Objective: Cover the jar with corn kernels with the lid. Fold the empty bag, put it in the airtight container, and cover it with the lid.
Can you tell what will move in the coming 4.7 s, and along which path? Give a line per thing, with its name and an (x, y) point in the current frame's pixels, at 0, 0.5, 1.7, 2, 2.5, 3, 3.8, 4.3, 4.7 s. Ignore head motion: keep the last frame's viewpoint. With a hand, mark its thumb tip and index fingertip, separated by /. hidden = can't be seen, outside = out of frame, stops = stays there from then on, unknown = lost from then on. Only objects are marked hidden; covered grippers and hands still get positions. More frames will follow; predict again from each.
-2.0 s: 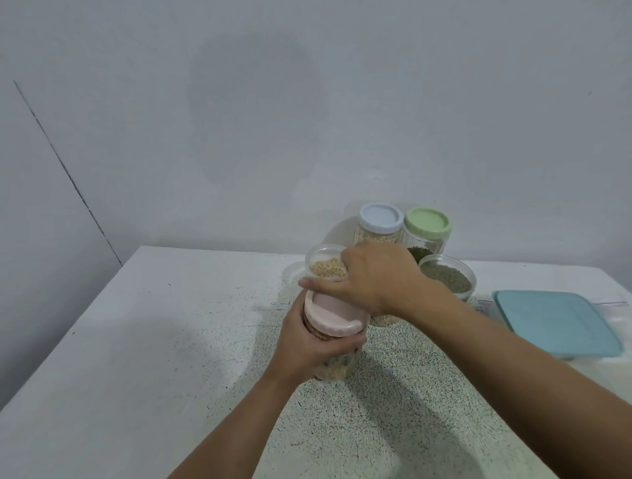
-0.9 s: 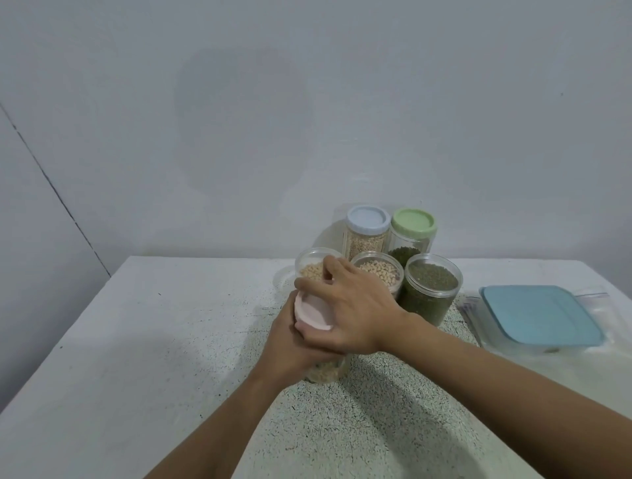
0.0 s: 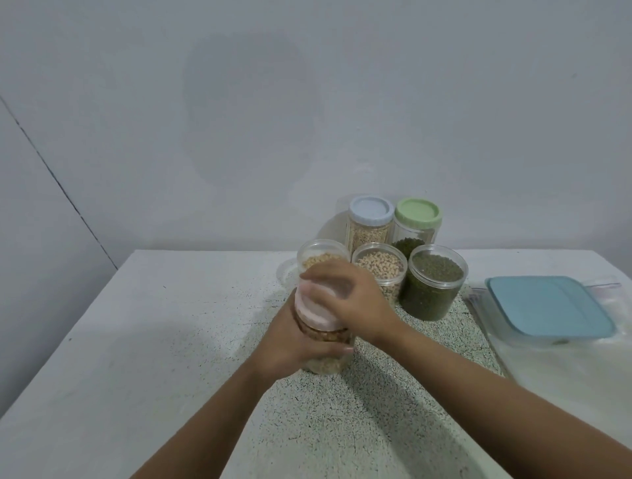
pink jar lid: (322, 304) (327, 299) (322, 153) (320, 186) (323, 212) stops
jar of corn kernels: (325, 346) (327, 345) (321, 191) (320, 219) (322, 239) (322, 234) (328, 232) stops
left hand: (350, 355)/(328, 292) (307, 282)/(321, 287) (299, 127)/(310, 141) (303, 164)/(313, 174) (307, 190)/(318, 202) (311, 190)/(312, 191) (328, 217)/(332, 218) (485, 259)/(491, 258) (564, 312)/(557, 299)
right hand: (301, 287)/(300, 277) (335, 293)/(323, 282) (331, 134)/(320, 140) (325, 166)/(330, 186) (327, 193)/(335, 203) (336, 196)/(337, 192) (364, 211)/(362, 210) (514, 261)/(511, 264) (574, 295)/(565, 277)

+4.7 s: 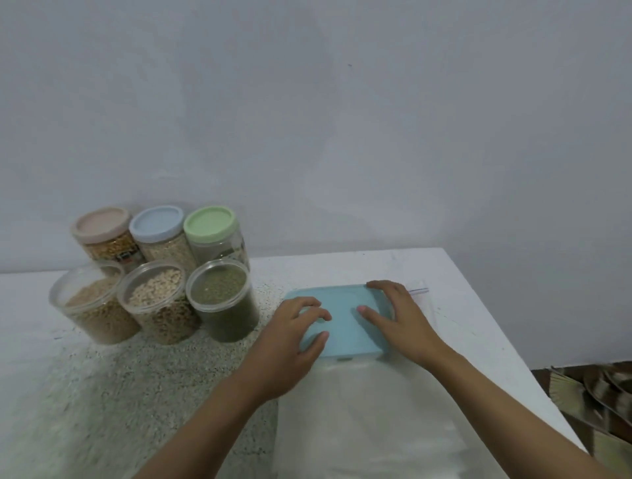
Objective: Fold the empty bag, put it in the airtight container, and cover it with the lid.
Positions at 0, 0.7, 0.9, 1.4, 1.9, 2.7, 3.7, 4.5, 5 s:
teal rectangular container lid: (339, 319) (341, 322) (338, 323) (336, 324) (336, 325) (342, 329) (410, 352) (468, 357) (468, 357)
clear rectangular container: (338, 341) (341, 342) (339, 344) (339, 345) (337, 346) (339, 350) (332, 334) (339, 335) (283, 348)
left hand: (326, 332)/(330, 317) (379, 317)/(359, 303) (377, 306)/(363, 284) (354, 289)/(338, 294) (323, 298)/(292, 305) (325, 378)/(297, 315) (323, 381)/(302, 315) (303, 329)/(301, 314) (226, 345)/(234, 328)
right hand: (361, 308)/(364, 287) (365, 370)/(368, 298) (364, 367)/(368, 299) (365, 369)/(368, 293) (376, 365)/(366, 300) (277, 314)/(289, 310) (351, 283)/(346, 286) (378, 318)/(381, 302) (333, 330)/(337, 319)

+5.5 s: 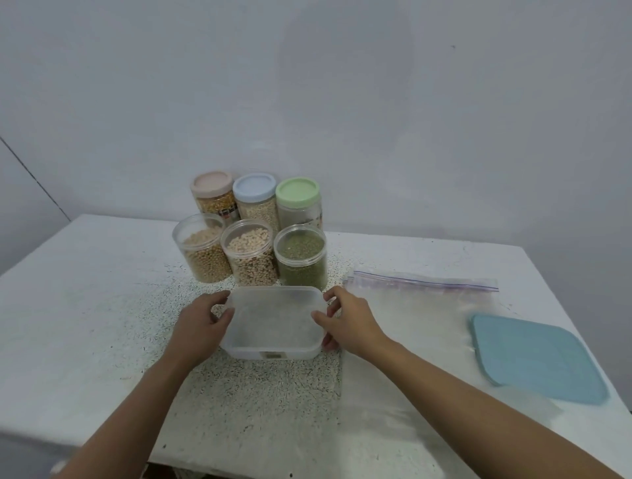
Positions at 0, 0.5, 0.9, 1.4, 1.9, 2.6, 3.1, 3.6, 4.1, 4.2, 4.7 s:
teal rectangular container lid: (536, 358) (536, 358) (536, 358) (548, 337) (469, 235) (418, 250) (439, 256) stops
clear zip bag: (425, 351) (425, 351) (425, 351) (425, 351) (425, 351) (425, 351) (429, 360) (438, 361) (424, 362) stops
left hand: (233, 306)/(231, 291) (308, 299)/(315, 294) (406, 334)/(407, 319) (405, 332)/(402, 322) (400, 319)/(400, 313) (367, 289)/(375, 272) (393, 286)/(382, 285) (446, 355)/(416, 316) (403, 341)/(396, 326) (405, 345)/(396, 322) (414, 290)/(409, 272)
right hand: (314, 311)/(323, 302) (369, 293)/(371, 298) (460, 335)/(477, 314) (481, 311)/(476, 293) (494, 238)/(489, 208) (444, 255)/(441, 239) (449, 306)/(449, 295) (448, 309)/(450, 282) (444, 373)/(447, 330) stops

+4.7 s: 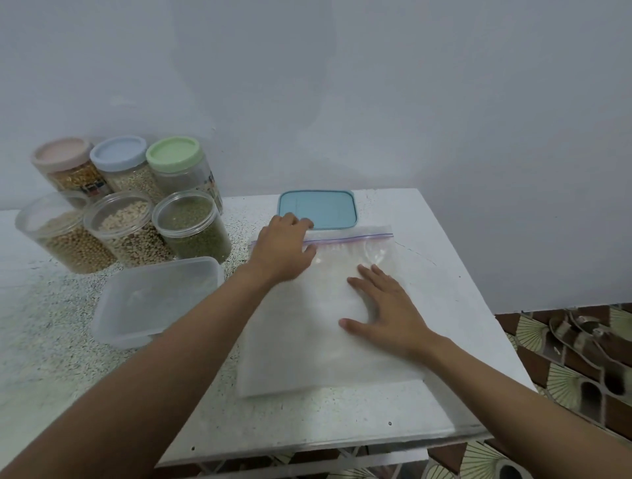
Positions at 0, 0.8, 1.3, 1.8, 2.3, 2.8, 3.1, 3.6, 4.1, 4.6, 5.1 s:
clear zip bag: (326, 311) (335, 315) (336, 314) (323, 269) (328, 289) (326, 293) (324, 291) (322, 290) (325, 291) (314, 293) (316, 296)
left hand: (312, 243)/(309, 226) (309, 258)/(300, 234) (305, 255)/(304, 247) (298, 206)/(308, 203) (297, 283)/(304, 282) (329, 331)/(304, 314) (319, 313)/(316, 271) (328, 305)/(315, 260) (323, 305)/(301, 254) (288, 270)/(289, 243) (322, 273)/(326, 253)
right hand: (341, 319)/(349, 275) (377, 287)/(394, 270) (374, 287)/(400, 258) (371, 255)/(378, 257) (394, 270)/(380, 260) (371, 276)/(378, 257) (372, 270)/(388, 239) (322, 291)/(322, 263) (347, 293)/(361, 248) (345, 296)/(375, 245) (345, 295)/(375, 245)

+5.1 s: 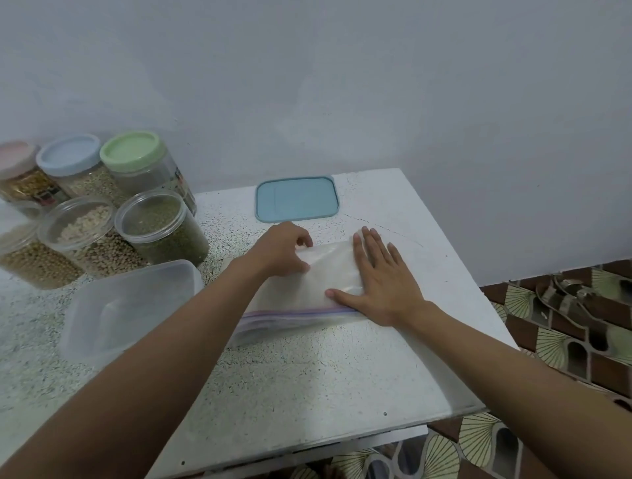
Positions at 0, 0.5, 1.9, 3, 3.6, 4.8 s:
clear zip bag: (301, 291) (296, 308) (291, 150) (303, 295) (297, 269) (296, 262)
left hand: (306, 266)/(309, 245) (304, 274)/(293, 277) (235, 179)/(237, 171) (263, 352)/(284, 320) (268, 291)/(260, 308) (296, 299)/(297, 265)
right hand: (332, 288)/(358, 232) (336, 287)/(343, 232) (314, 178)/(315, 174) (348, 327)/(321, 297) (324, 291)/(340, 308) (318, 284)/(301, 258)

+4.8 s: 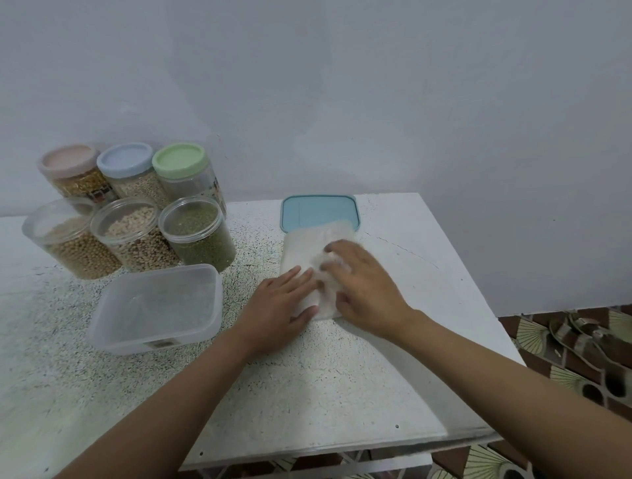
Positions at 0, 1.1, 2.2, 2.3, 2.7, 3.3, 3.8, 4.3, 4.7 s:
clear zip bag: (319, 272) (320, 270) (317, 265) (316, 265) (316, 263) (311, 268) (293, 256) (138, 274) (148, 306)
left hand: (316, 306)/(318, 275) (297, 285)/(298, 261) (289, 269)/(277, 297) (287, 265)/(278, 292) (311, 258)/(308, 240) (295, 254)/(273, 253) (276, 237)/(272, 233) (113, 254)/(107, 235) (120, 297)/(128, 272)
right hand: (338, 294)/(325, 267) (347, 316)/(340, 270) (343, 244)/(364, 269) (340, 239)/(361, 264) (333, 239)/(348, 235) (330, 247)/(329, 238) (324, 234)/(323, 226) (172, 260)/(179, 237) (170, 292)/(171, 272)

